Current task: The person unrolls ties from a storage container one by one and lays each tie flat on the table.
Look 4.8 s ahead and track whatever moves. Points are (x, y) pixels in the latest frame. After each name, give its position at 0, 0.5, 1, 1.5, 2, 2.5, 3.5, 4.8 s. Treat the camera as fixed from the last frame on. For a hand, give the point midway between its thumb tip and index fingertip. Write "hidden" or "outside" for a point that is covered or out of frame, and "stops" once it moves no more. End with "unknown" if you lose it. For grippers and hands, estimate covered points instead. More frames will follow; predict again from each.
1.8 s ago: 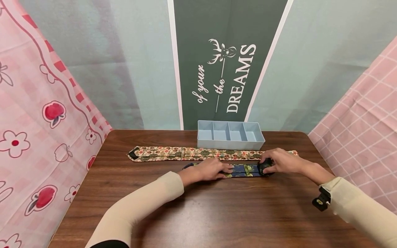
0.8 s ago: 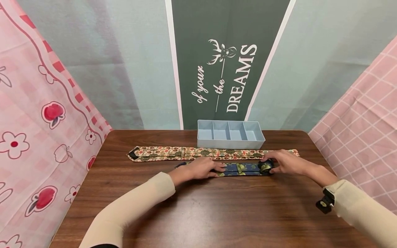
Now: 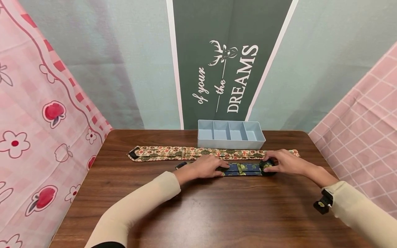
navy tie with green floral pattern: (232, 169) (232, 170) (231, 170) (231, 170) (229, 170) (228, 170) (225, 170) (224, 169)
left hand: (231, 172) (246, 170) (249, 174) (248, 174) (246, 175) (242, 175) (234, 176) (242, 174)

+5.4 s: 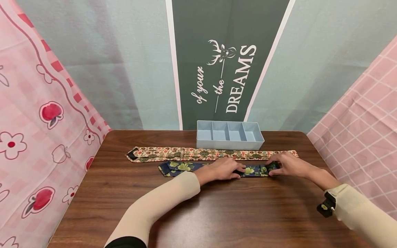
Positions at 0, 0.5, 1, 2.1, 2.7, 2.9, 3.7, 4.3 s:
left hand: (248, 176) (246, 176) (242, 175) (239, 175) (235, 174) (234, 174) (231, 175) (247, 170)
right hand: (273, 172) (275, 169) (277, 169) (284, 170) (288, 170) (287, 170) (290, 170) (287, 168)

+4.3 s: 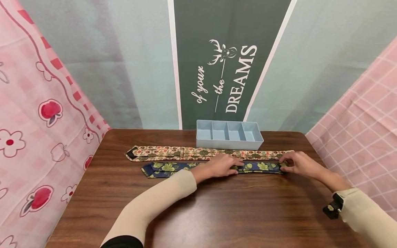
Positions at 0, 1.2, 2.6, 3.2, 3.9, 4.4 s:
left hand: (246, 170) (245, 174) (241, 174) (240, 175) stops
right hand: (286, 168) (291, 169) (292, 170) (294, 169) (295, 168) (297, 169)

